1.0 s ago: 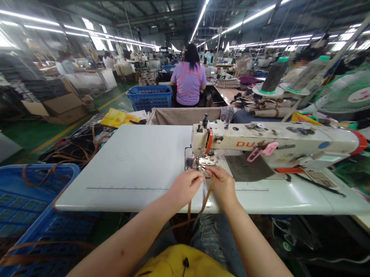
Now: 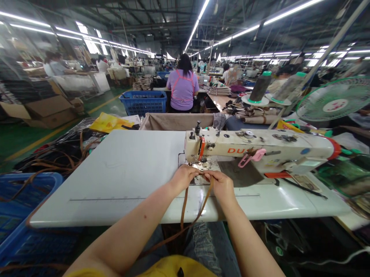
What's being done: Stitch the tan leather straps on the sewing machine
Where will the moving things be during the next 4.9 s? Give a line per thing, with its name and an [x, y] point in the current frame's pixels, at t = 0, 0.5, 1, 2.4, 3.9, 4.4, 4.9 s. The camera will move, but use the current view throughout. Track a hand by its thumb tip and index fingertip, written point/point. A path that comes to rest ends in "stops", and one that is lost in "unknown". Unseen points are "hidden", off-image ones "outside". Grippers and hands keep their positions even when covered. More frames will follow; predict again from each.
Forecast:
long tan leather strap: [206, 199] [205, 197] [205, 195] [199, 201] [200, 203] [199, 209] [202, 211]
left hand: [198, 172]/[201, 174] [200, 176]/[203, 177] [199, 173]/[201, 178] [200, 180]/[198, 179] [193, 182]/[198, 181] [195, 184]/[196, 180] [198, 185]/[198, 182]
right hand: [206, 173]/[203, 172] [205, 169]/[204, 171] [205, 170]/[204, 173] [202, 179]/[199, 175] [202, 183]/[200, 179] [203, 185]/[197, 184] [201, 187]/[196, 187]

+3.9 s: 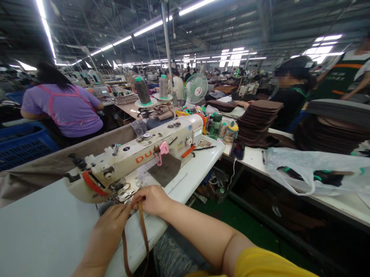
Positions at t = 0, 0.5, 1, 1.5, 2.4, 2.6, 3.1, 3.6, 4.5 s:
long tan leather strap: [143, 227] [143, 234] [145, 235] [141, 239] [137, 239] [137, 239] [136, 238] [131, 241] [125, 254]
left hand: [124, 214]/[132, 206] [126, 214]/[129, 208] [129, 214]/[131, 208] [128, 214]/[129, 209] [123, 212]/[125, 205] [123, 212]/[125, 205] [122, 213]/[125, 206] [124, 213]/[126, 207] outside
right hand: [135, 206]/[130, 204] [134, 209]/[128, 213] [132, 213]/[127, 217] [132, 217]/[124, 224] [125, 222]/[116, 223] [126, 221]/[118, 221] [125, 222]/[118, 221] [125, 223]/[119, 222] [127, 228]/[124, 226]

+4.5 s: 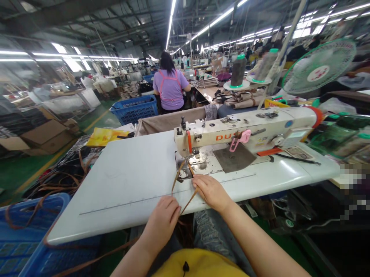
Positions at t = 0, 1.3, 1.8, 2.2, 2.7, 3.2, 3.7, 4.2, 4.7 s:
long tan leather strap: [190, 201] [197, 196] [214, 227] [214, 226] [213, 225] [193, 215] [193, 217] [186, 217] [183, 216]
left hand: [178, 207]/[180, 213] [194, 206]/[195, 213] outside outside outside [183, 237]/[184, 234] [186, 247]/[182, 238] [188, 235]/[187, 219] [183, 235]/[180, 215]

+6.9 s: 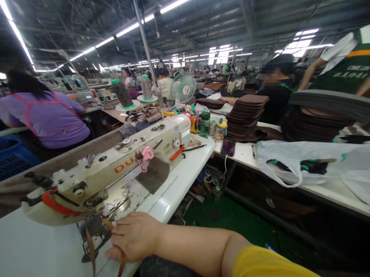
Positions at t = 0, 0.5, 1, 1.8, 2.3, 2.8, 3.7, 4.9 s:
long tan leather strap: [122, 263] [110, 224] [124, 266] [125, 268] outside outside [102, 231] outside
right hand: [101, 263]/[119, 243] [100, 266]/[119, 244] [106, 255]/[110, 241] [106, 248]/[105, 241] [105, 250]/[103, 241] [105, 251]/[102, 243] [104, 252]/[101, 248] [108, 250]/[104, 247]

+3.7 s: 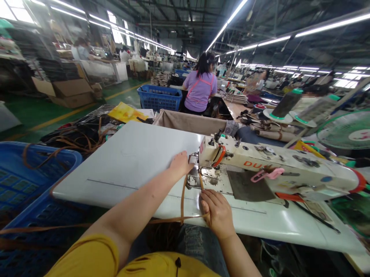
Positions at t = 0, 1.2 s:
long tan leather strap: [201, 185] [191, 218]
left hand: [192, 164]/[187, 156] [185, 203]/[183, 189]

